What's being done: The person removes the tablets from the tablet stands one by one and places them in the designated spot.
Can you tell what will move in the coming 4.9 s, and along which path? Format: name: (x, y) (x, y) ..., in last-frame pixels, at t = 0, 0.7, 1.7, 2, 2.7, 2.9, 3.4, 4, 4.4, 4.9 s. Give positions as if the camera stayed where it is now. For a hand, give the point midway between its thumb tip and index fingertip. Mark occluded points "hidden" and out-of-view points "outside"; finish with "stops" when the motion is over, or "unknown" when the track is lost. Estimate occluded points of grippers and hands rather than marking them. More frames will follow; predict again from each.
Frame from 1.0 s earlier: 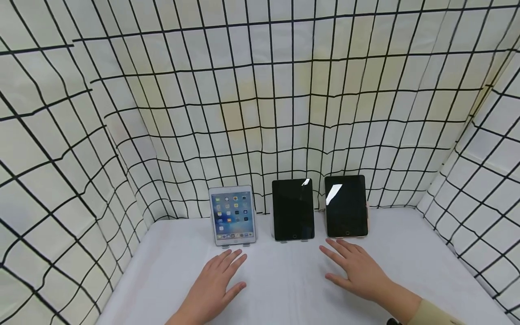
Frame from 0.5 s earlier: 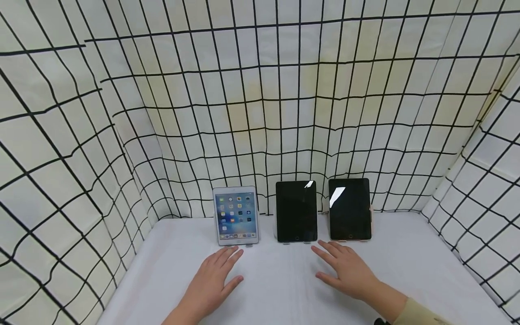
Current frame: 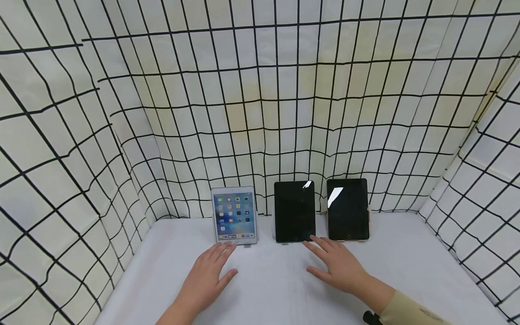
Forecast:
left hand: (227, 256) (218, 249) (208, 239) (204, 236) (203, 224) (202, 221) (203, 214) stops
right hand: (295, 254) (285, 245) (271, 233) (266, 231) (257, 224) unknown

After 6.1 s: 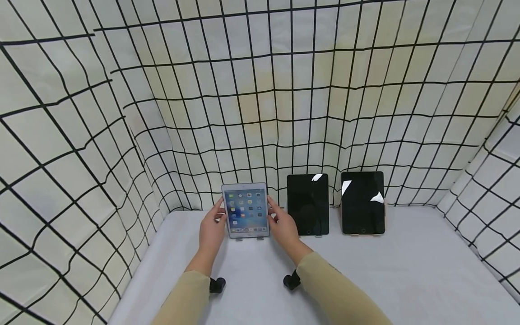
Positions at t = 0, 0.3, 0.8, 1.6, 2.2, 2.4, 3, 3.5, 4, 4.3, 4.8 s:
white tablet with lit screen: (246, 210) (245, 210) (245, 210) (250, 217) (252, 221) (254, 223) (255, 229) (254, 238) (251, 248) (249, 254) (246, 267)
left hand: (215, 205) (215, 206) (214, 207) (217, 212) (219, 215) (220, 217) (221, 222) (220, 230) (218, 238) (216, 244) (214, 257)
right hand: (257, 205) (257, 206) (257, 205) (262, 211) (266, 213) (267, 215) (268, 219) (266, 228) (264, 237) (261, 243) (259, 257)

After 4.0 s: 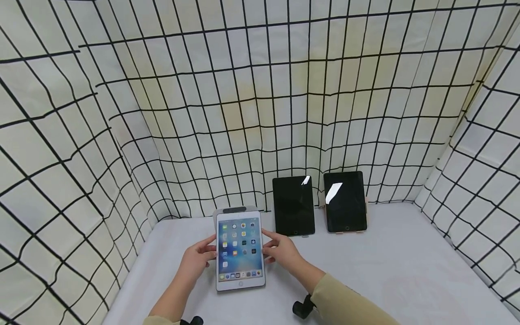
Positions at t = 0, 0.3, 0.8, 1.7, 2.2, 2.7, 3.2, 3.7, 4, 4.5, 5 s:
white tablet with lit screen: (240, 250) (238, 257) (236, 270) (232, 280) (233, 280) (232, 279) (231, 280) (231, 280) (232, 280) (235, 280) (238, 275)
left hand: (206, 243) (205, 249) (203, 261) (202, 272) stops
right hand: (251, 239) (250, 245) (248, 259) (246, 269) (246, 270) (245, 270) (244, 270) (244, 270) (245, 270) (245, 270) (252, 266)

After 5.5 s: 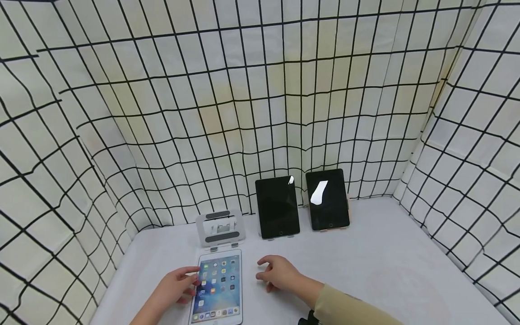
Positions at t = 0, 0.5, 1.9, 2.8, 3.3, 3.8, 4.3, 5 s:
left hand: (189, 272) (206, 260) (238, 243) (242, 225) (244, 218) (246, 212) (249, 210) (250, 209)
right hand: (247, 270) (261, 265) (303, 236) (300, 221) (293, 213) (287, 205) stops

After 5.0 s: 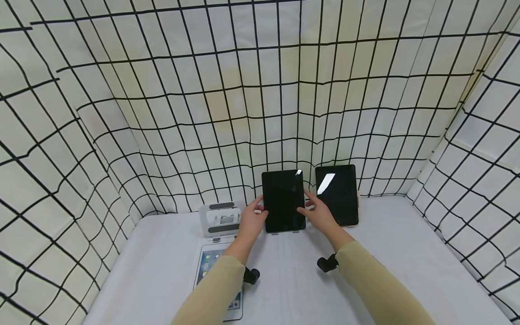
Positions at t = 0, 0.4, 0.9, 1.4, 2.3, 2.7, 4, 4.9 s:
black tablet: (284, 201) (284, 201) (284, 200) (284, 199) (284, 200) (284, 200) (285, 209) (285, 220)
left hand: (255, 202) (256, 203) (256, 204) (255, 204) (253, 200) (253, 200) (254, 207) (252, 218)
right hand: (291, 198) (291, 198) (291, 199) (293, 199) (296, 198) (295, 198) (297, 204) (298, 214)

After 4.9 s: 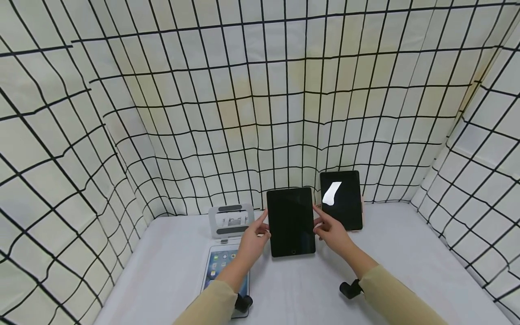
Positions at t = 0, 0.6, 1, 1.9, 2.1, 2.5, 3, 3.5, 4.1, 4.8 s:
black tablet: (291, 222) (291, 227) (292, 234) (294, 252) (295, 255) (296, 262) (296, 269) (298, 274) stops
left hand: (259, 220) (260, 224) (260, 230) (260, 246) (261, 249) (262, 255) (262, 263) (264, 267) stops
right hand: (303, 216) (304, 221) (305, 227) (305, 243) (306, 247) (307, 253) (307, 260) stops

